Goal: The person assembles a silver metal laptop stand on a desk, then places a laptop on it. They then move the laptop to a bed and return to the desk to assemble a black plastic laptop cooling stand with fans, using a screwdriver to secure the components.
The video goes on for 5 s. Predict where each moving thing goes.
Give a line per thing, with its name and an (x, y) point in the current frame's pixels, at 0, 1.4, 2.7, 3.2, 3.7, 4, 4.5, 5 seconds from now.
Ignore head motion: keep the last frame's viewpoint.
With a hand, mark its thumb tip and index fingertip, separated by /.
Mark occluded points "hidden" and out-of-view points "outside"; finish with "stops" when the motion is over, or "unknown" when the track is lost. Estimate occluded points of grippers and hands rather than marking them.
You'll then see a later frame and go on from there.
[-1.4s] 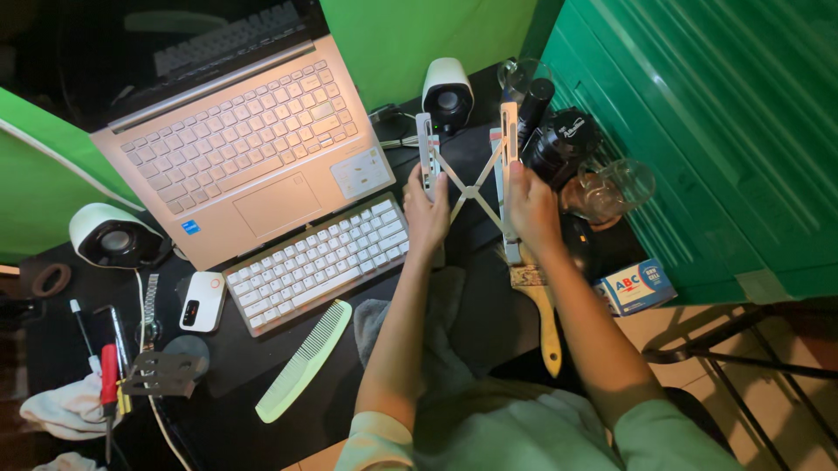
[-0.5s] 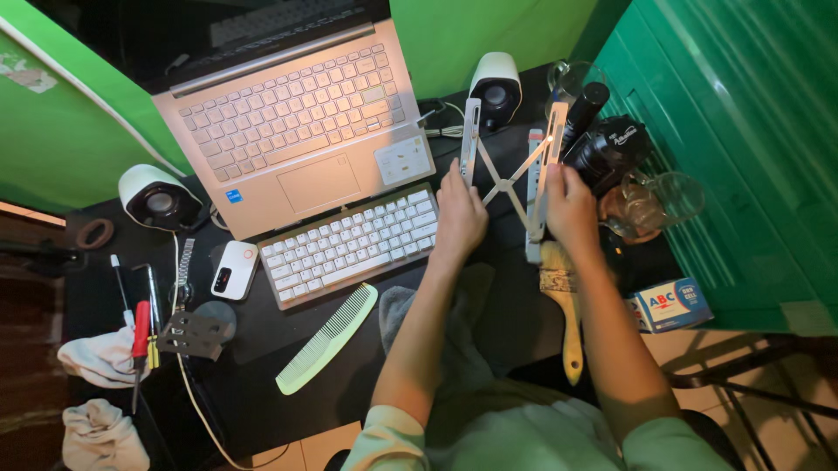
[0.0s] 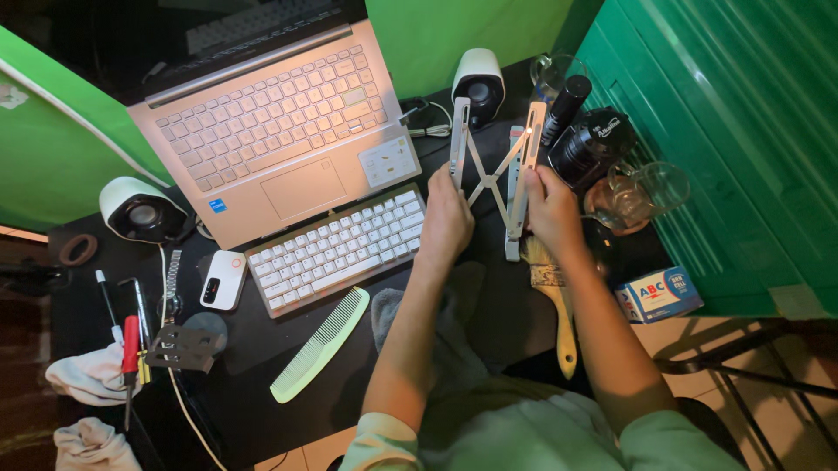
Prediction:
silver folding laptop stand: (488, 181) (364, 206) stops
silver laptop: (268, 120) (268, 120) (265, 125) (207, 69) (288, 50) (436, 79) (507, 118) (514, 154)
left hand: (459, 195)/(448, 163) (233, 237)/(184, 216) (158, 189)/(171, 174) (59, 159)/(77, 137) (125, 143)/(139, 118) (277, 127)/(286, 104) (363, 135)/(373, 117) (368, 158)/(379, 143)
right hand: (528, 171)/(522, 174) (372, 190)/(378, 152) (362, 45)/(351, 56) outside outside (630, 16)/(601, 45) (682, 101)/(650, 101) (680, 130)/(640, 140)

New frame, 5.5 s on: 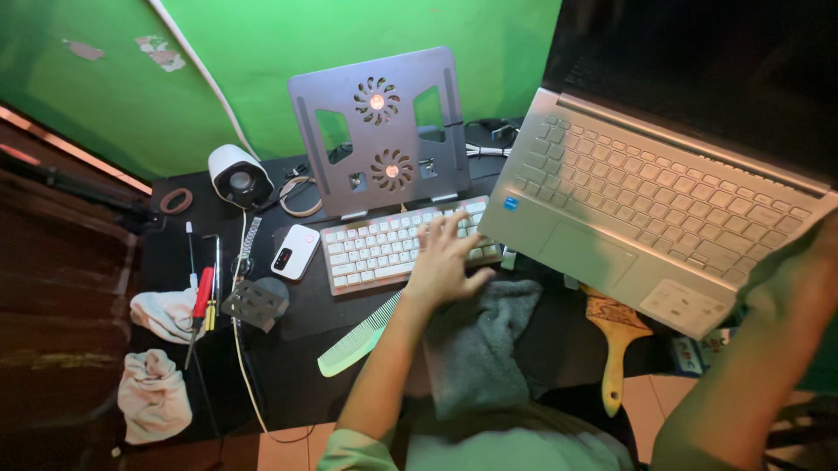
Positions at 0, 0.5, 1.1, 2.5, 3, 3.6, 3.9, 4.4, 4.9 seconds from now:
silver laptop: (648, 190) (650, 190) (637, 190) (647, 200) (634, 205) (636, 200) (643, 202) (625, 198) (443, 279)
left hand: (487, 275)/(482, 236) (493, 263)/(495, 237) (498, 264)/(492, 233) (557, 225)/(531, 159) (553, 221)/(521, 158) (556, 213)/(515, 151) (563, 198)/(516, 144) (518, 212)/(485, 141) (328, 351)/(280, 294)
right hand: outside/(796, 186) (837, 207)/(797, 186) (827, 205)/(778, 209) (819, 220)/(772, 220) (800, 223)/(762, 223) (800, 224)/(759, 227) (817, 217)/(769, 221) outside/(788, 193) (602, 208)/(561, 197)

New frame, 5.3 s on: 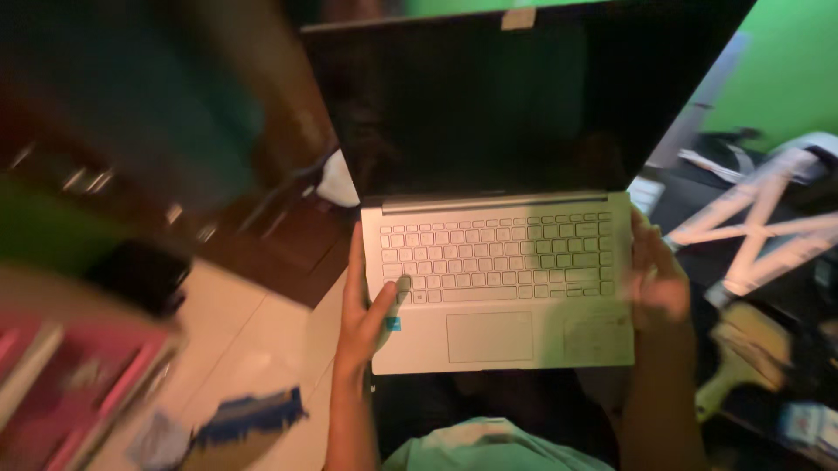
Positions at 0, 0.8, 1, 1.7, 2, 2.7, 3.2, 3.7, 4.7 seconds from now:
silver laptop: (495, 249) outside outside outside outside outside outside hidden hidden
left hand: (395, 282)/(363, 224) outside outside outside outside outside (61, 460)/outside (274, 187)/(268, 170) outside
right hand: (655, 229)/(617, 203) (189, 258)/(161, 267) (145, 272)/(128, 279) (5, 442)/(21, 446) outside outside (203, 308)/(199, 322) (432, 77)/(397, 84) outside

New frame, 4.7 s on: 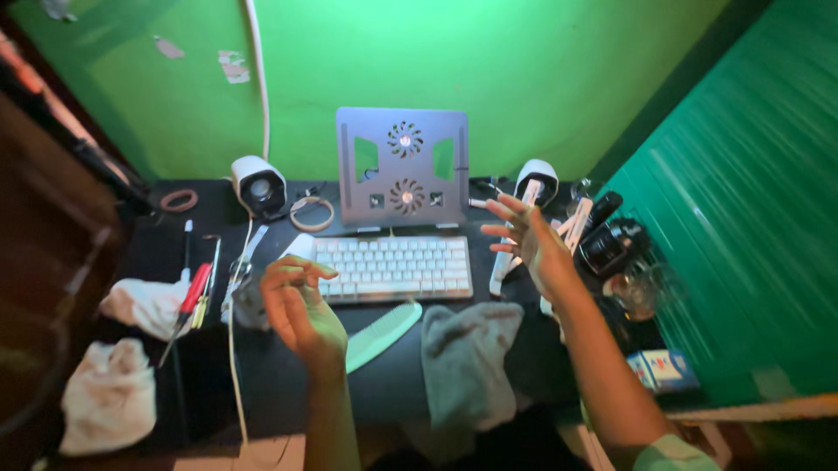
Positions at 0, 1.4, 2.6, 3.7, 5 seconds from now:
dark laptop cooling stand with fans: (405, 167) (391, 204) (385, 211) (387, 212) (382, 192)
left hand: (289, 288)/(298, 272) (314, 178)/(336, 178) (355, 178)/(355, 188) (354, 184)/(354, 188) (350, 213)/(316, 193)
right hand: (535, 207)/(499, 196) (448, 171)/(447, 169) (445, 172)/(444, 168) (444, 173)/(442, 170) (447, 169)/(444, 162)

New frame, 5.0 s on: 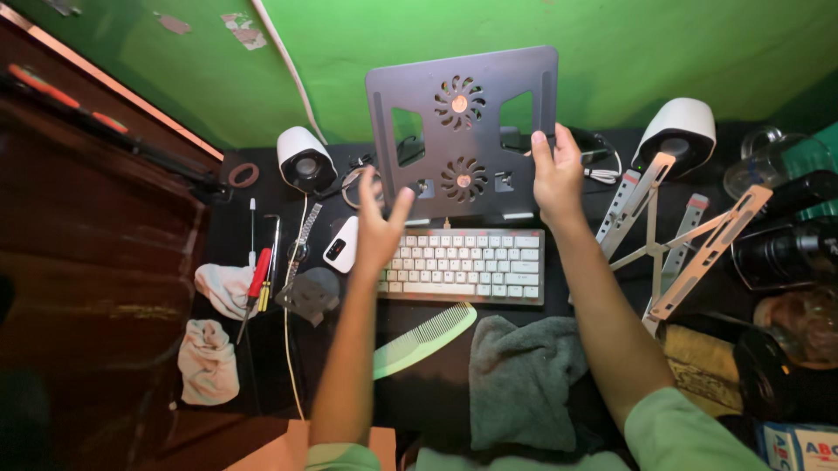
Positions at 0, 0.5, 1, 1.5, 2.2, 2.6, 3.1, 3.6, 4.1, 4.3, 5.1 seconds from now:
dark laptop cooling stand with fans: (461, 137) (469, 134) (476, 137) (474, 132) (475, 134) (474, 128) (484, 111) (484, 105) (505, 97) (530, 98) (561, 113)
white compact keyboard: (456, 266) (456, 266) (456, 266) (456, 266) (457, 268) (458, 278) (459, 282) stops
left hand: (407, 193)/(371, 165) (443, 228)/(376, 184) (496, 317)/(487, 231) (529, 294)/(489, 233) (547, 261)/(483, 242) (531, 292)/(492, 240) (525, 284)/(504, 241) (535, 274)/(520, 247) (503, 243)/(493, 244) (487, 243)/(481, 242) (486, 252)/(476, 241)
right hand: (537, 132)/(535, 120) (546, 130)/(543, 118) (552, 131)/(548, 118) (553, 129)/(549, 116) (553, 130)/(549, 116) (558, 121)/(553, 105) (571, 92)/(566, 78) (570, 91)/(567, 77) (597, 78)/(592, 69) (627, 84)/(621, 72) (663, 110)/(656, 98)

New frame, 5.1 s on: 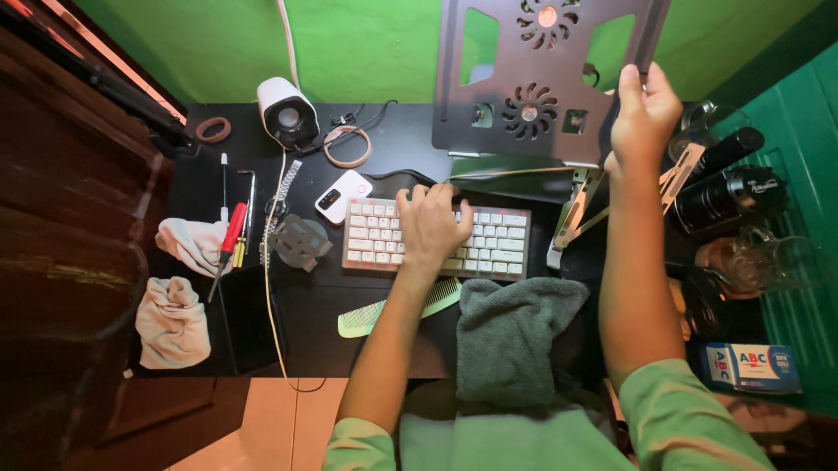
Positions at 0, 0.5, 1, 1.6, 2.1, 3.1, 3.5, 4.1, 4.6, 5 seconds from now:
dark laptop cooling stand with fans: (537, 68) (536, 84) (540, 95) (541, 117) (525, 102) (506, 85) (525, 75) (587, 60) (584, 91) (570, 98)
dark grey cloth: (511, 335) (511, 335) (511, 335) (511, 335) (511, 335) (511, 335) (511, 335) (511, 335) (511, 335) (521, 298)
left hand: (463, 203)/(453, 193) (468, 209)/(433, 170) (458, 228)/(446, 165) (449, 187)/(451, 177) (463, 186)/(459, 158) (510, 226)/(523, 191) (490, 287)/(485, 208) (490, 224)/(475, 169) (464, 217)/(461, 184) (517, 244)/(513, 229)
right hand: (628, 67)/(622, 56) (628, 73)/(619, 65) (626, 80)/(614, 78) (623, 97)/(610, 97) (614, 79)/(604, 72) (609, 90)/(605, 76) (653, 76)/(631, 61) (692, 99)/(671, 83) (674, 131)/(654, 112) (665, 129)/(652, 101)

